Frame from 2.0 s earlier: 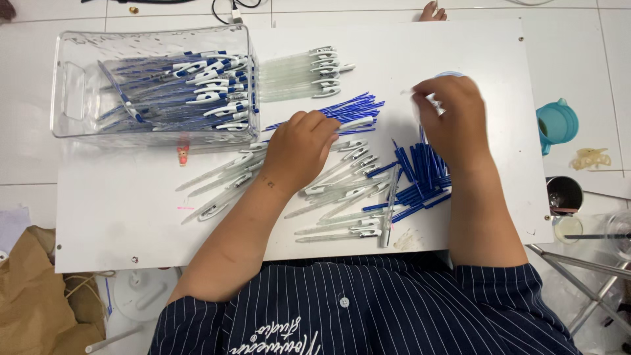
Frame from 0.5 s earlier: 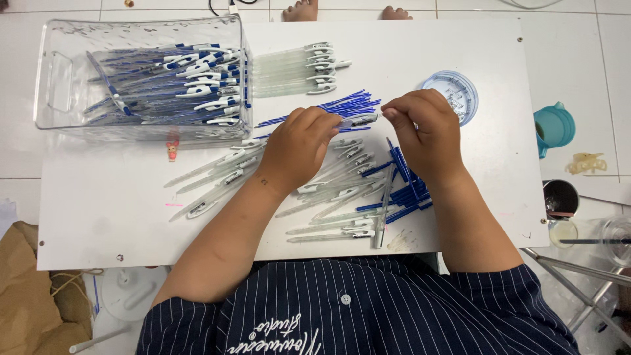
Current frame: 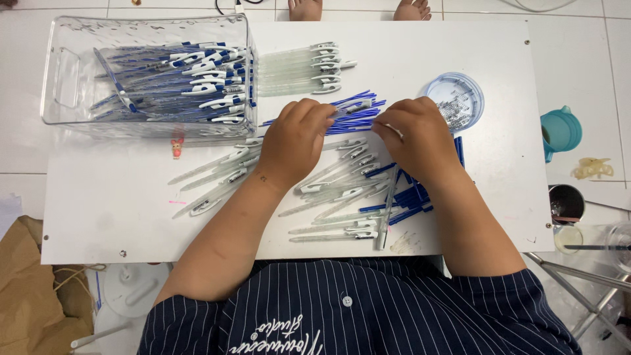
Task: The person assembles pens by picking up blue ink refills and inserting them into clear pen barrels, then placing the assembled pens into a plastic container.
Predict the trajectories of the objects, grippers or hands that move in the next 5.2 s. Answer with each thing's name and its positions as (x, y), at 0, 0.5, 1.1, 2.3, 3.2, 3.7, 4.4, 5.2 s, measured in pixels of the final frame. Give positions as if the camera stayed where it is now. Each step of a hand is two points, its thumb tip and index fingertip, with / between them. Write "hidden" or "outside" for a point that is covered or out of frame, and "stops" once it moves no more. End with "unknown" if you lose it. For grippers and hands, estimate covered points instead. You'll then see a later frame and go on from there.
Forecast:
dark blue pen plunger: hidden hidden hidden hidden (392, 127) (386, 103) (381, 112) (384, 110)
right hand: (377, 124)/(375, 119) (378, 132)/(377, 129) (477, 70)/(470, 80) (403, 125)/(403, 117) (404, 132)/(401, 126) (402, 104)/(397, 101) (388, 107)/(386, 109) (392, 104)/(386, 109)

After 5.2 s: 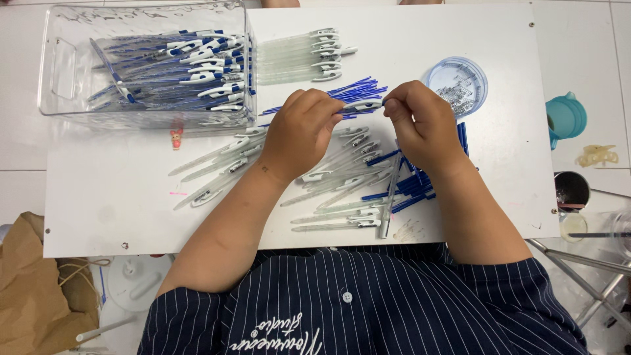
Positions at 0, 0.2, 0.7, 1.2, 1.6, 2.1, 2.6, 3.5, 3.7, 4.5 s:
clear pen barrel with white clip: (345, 108) (346, 109) (346, 108) (348, 116) (351, 118) (325, 77) hidden hidden hidden hidden
clear pen barrel with white clip: (334, 133) (334, 133) (334, 133) (334, 133) (334, 133) (334, 133) (334, 133) (341, 127) (343, 120) (352, 118)
dark blue pen plunger: (384, 102) (385, 102) (387, 100) (377, 88) (369, 78) (357, 65) hidden hidden hidden hidden
left hand: (339, 112)/(342, 106) (341, 115)/(343, 110) (337, 112)/(341, 108) (343, 118)/(343, 117) (345, 121)/(344, 121) (295, 89)/(319, 68) (209, 56)/(221, 28) (332, 132)/(327, 130) (331, 124)/(330, 124) (342, 121)/(347, 117)
right hand: (392, 96)/(386, 101) (393, 95)/(387, 108) (394, 95)/(389, 98) (393, 95)/(388, 124) (393, 92)/(393, 137) (415, 83)/(401, 72) (448, 68)/(436, 58) (444, 93)/(446, 91) (451, 86)/(446, 87) (384, 100)/(384, 93)

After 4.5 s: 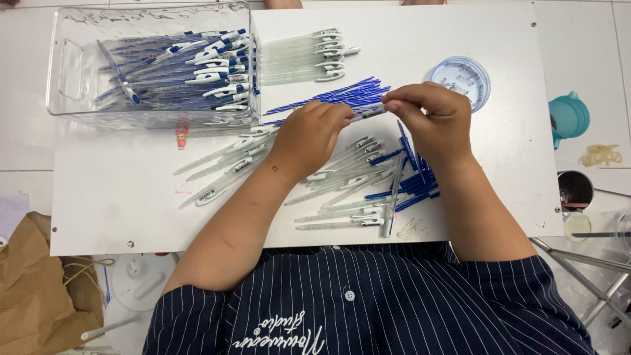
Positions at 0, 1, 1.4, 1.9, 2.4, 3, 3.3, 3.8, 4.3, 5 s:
clear pen barrel with white clip: (355, 116) (347, 100) (347, 100) (355, 108) (353, 105) (350, 105) (353, 106) (353, 106) (354, 107) (355, 119)
thin blue ink refill: hidden hidden (430, 70) (415, 83) hidden hidden hidden hidden hidden hidden
dark blue pen plunger: hidden hidden hidden hidden hidden hidden hidden (400, 130) (404, 95) (399, 91)
left hand: (345, 120)/(350, 116) (337, 105)/(339, 104) (335, 111)/(339, 106) (341, 117)/(348, 112) (342, 112)/(346, 108) (341, 112)/(344, 109) (342, 114)/(346, 108) (342, 115)/(344, 109) (344, 116)/(349, 110) (346, 119)/(352, 116)
right hand: (386, 99)/(387, 92) (390, 106)/(387, 103) (495, 46)/(490, 55) (465, 58)/(461, 69) (372, 135)/(365, 124) (414, 131)/(418, 126) (407, 128)/(409, 123) (406, 130)/(405, 125) (409, 98)/(408, 96) (388, 101)/(380, 95)

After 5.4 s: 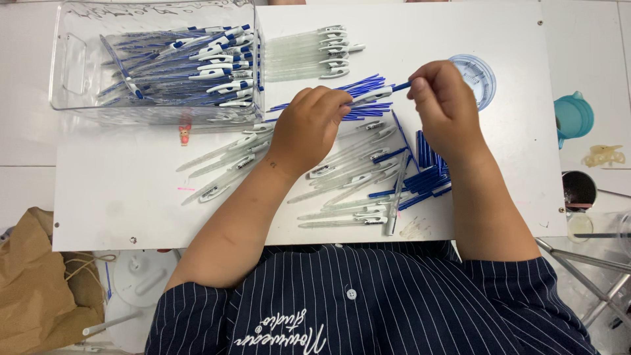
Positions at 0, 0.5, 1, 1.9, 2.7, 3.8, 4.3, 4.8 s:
clear pen barrel with white clip: (351, 132) (351, 132) (351, 132) (351, 132) (356, 115) (361, 115) (363, 116) (364, 121)
dark blue pen plunger: (401, 87) (395, 83) (388, 78) hidden hidden hidden hidden hidden
left hand: (345, 109)/(348, 103) (352, 114)/(355, 109) (331, 97)/(348, 80) (337, 123)/(323, 118) (337, 120)/(338, 121) (342, 120)/(344, 119) (343, 122)/(347, 121) (347, 124)/(352, 123)
right hand: (419, 84)/(413, 81) (402, 84)/(395, 109) (431, 76)/(411, 71) (458, 67)/(458, 67) (446, 88)/(448, 80) (465, 65)/(470, 61) (415, 87)/(424, 82) (407, 90)/(415, 89)

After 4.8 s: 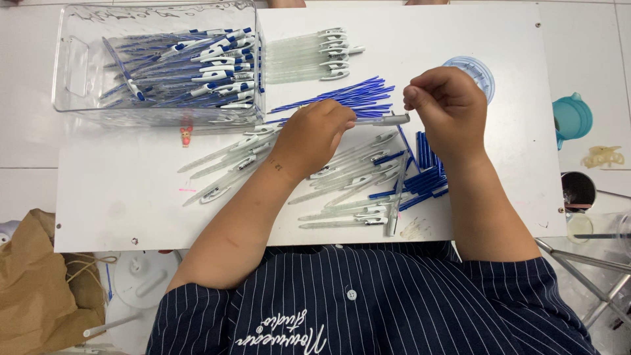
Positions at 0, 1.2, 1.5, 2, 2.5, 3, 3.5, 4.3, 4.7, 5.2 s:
clear pen barrel with white clip: (364, 121) (365, 102) (361, 96) (364, 101) (366, 102) (367, 105) (371, 109) (369, 107) stops
thin blue ink refill: (407, 144) (407, 144) (407, 144) (401, 116) (402, 106) (430, 101) (464, 64) hidden hidden hidden
dark blue pen plunger: hidden hidden hidden hidden hidden (412, 146) (412, 146) (405, 134) (424, 80) (415, 88)
left hand: (347, 124)/(352, 124) (346, 115)/(346, 113) (342, 109)/(339, 106) (347, 113)/(344, 109) (349, 116)/(349, 110) (351, 118)/(348, 119) (354, 122)/(352, 121) (350, 119)/(350, 115) stops
right hand: (407, 90)/(415, 90) (416, 84)/(417, 67) (404, 121)/(408, 111) (410, 120)/(413, 110) (408, 108)/(409, 106) (437, 92)/(425, 69) (434, 72)/(416, 80) (412, 142)/(412, 137) (429, 85)/(431, 82) (425, 86)/(422, 88)

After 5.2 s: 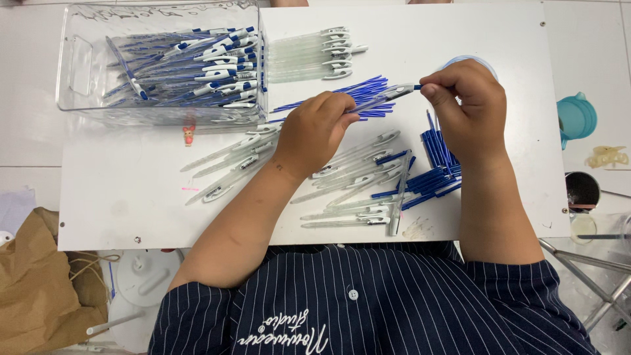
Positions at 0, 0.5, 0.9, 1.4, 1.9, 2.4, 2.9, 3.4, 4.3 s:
clear pen barrel with white clip: (371, 103) (366, 106) (366, 105) (361, 98) (366, 104) (369, 110) (283, 53) hidden hidden
clear pen barrel with white clip: (360, 148) (360, 148) (360, 148) (360, 148) (360, 148) (360, 148) (360, 148) (360, 148) (347, 134)
left hand: (355, 115)/(350, 112) (349, 109)/(354, 101) (348, 111)/(352, 104) (345, 105)/(348, 98) (352, 110)/(354, 105) (354, 115)/(358, 111) (253, 66)/(270, 50) (272, 58)/(268, 34) (332, 138)/(334, 139)
right hand: (428, 85)/(426, 87) (413, 90)/(402, 75) (422, 100)/(401, 78) (433, 77)/(426, 86) (410, 83)/(414, 92) (413, 83)/(415, 106) (471, 65)/(450, 60) (465, 57)/(471, 47) (457, 80)/(451, 84)

